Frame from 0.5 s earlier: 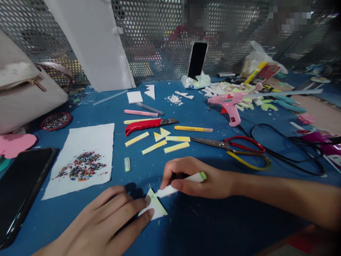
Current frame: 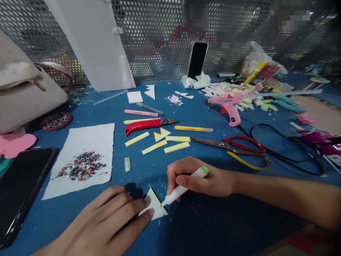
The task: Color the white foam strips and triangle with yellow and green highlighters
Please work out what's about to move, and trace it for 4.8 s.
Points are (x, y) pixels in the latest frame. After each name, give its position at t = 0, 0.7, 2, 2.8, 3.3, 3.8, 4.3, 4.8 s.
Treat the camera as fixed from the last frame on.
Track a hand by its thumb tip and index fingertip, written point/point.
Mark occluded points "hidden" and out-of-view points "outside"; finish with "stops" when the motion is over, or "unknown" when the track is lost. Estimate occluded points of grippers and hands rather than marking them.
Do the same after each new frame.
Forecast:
white highlighter with green end: (185, 186) (179, 189) (181, 197) (182, 194) (192, 187) (204, 181) (193, 185) (188, 186)
white foam triangle with green edge: (153, 206) (152, 203) (153, 204) (153, 204) (153, 204) (153, 203) (151, 208) (159, 213)
left hand: (137, 245)/(154, 215) (131, 231)/(151, 212) (130, 221)/(150, 210) (131, 222)/(150, 210) (131, 223)/(150, 210) (130, 240)/(151, 214) (134, 236)/(151, 223) (139, 238)/(158, 225)
right hand: (174, 181)/(170, 197) (169, 201)/(165, 198) (170, 209)/(168, 206) (172, 204)/(171, 203) (174, 181)/(170, 183) (185, 180)/(179, 184) (185, 196)/(165, 185) (166, 187)/(174, 193)

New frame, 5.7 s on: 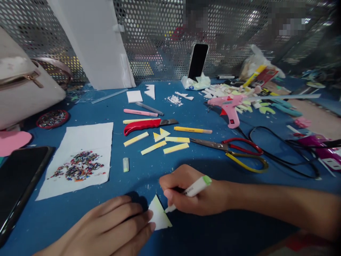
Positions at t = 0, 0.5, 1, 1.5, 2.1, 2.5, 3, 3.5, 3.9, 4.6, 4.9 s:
white highlighter with green end: (188, 194) (185, 195) (189, 196) (188, 193) (187, 192) (187, 197) (187, 197) (190, 182) (209, 185) (191, 179) (190, 180)
white foam triangle with green edge: (158, 215) (158, 215) (158, 215) (158, 215) (158, 215) (158, 215) (158, 213) (166, 199) stops
left hand: (135, 237)/(156, 229) (133, 234)/(157, 229) (132, 235)/(156, 229) (133, 235)/(156, 228) (132, 234)/(156, 228) (134, 238)/(157, 228) (137, 243)/(157, 227) (148, 220)/(165, 211) (148, 224)/(165, 209) (148, 221)/(166, 210) (151, 223)/(166, 211)
right hand: (164, 196)/(179, 198) (162, 198)/(176, 199) (163, 203)/(180, 205) (165, 201)/(178, 206) (163, 192)/(176, 197) (162, 199)/(174, 200) (163, 204)/(172, 202) (165, 188)/(164, 178) (175, 189)/(177, 188) (163, 179)/(182, 179) (165, 180)/(184, 180)

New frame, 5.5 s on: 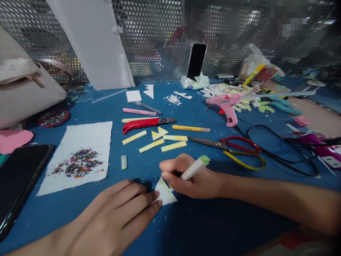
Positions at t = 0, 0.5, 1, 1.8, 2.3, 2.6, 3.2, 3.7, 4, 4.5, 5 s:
white highlighter with green end: (190, 173) (193, 172) (188, 175) (189, 178) (193, 170) (189, 175) (201, 152) (189, 175) (187, 177) (188, 178) (191, 180)
right hand: (164, 180)/(182, 180) (164, 181)/(181, 182) (161, 177)/(177, 178) (163, 187)/(181, 186) (162, 171)/(170, 177) (159, 175)/(172, 177) (179, 141)/(181, 160) (161, 177)/(171, 179) (158, 179)/(172, 178) (162, 179)/(177, 178) (166, 186)/(179, 185)

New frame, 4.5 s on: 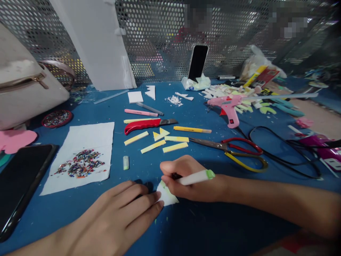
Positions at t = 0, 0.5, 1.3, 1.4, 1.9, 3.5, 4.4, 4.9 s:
right hand: (164, 180)/(179, 179) (167, 187)/(181, 186) (166, 194)/(184, 191) (166, 193)/(183, 190) (160, 181)/(172, 183) (165, 188)/(182, 190) stops

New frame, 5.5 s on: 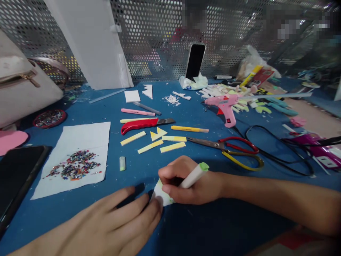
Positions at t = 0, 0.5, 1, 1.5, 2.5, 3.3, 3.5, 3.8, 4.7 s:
white highlighter with green end: (191, 178) (188, 174) (187, 175) (192, 180) (187, 172) (191, 179) (189, 173) (190, 174) (185, 171)
left hand: (145, 243)/(160, 222) (146, 233)/(162, 213) (145, 236)/(162, 213) (145, 238)/(162, 212) (145, 233)/(162, 212) (142, 231)/(163, 213) (143, 228)/(163, 211) (145, 225)/(163, 208) (142, 225)/(162, 211)
right hand: (163, 193)/(177, 190) (165, 176)/(170, 181) (164, 174)/(180, 179) (166, 180)/(184, 191) (165, 167)/(178, 184) (165, 178)/(182, 191) (167, 168)/(182, 185) (167, 168)/(182, 186) (164, 167)/(175, 183)

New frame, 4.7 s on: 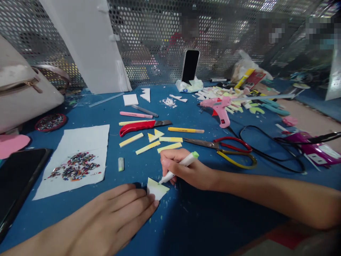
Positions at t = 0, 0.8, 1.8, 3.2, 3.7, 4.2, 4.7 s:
white highlighter with green end: (179, 169) (180, 167) (180, 164) (180, 158) (180, 160) stops
left hand: (139, 221)/(159, 208) (140, 222)/(160, 207) (142, 225)/(159, 205) (134, 208)/(158, 204) (139, 218)/(158, 203) stops
right hand: (159, 165)/(171, 181) (160, 160)/(171, 178) (162, 157)/(172, 174) (164, 154)/(173, 168) (163, 157)/(172, 170) (163, 157)/(173, 174) (165, 153)/(173, 173)

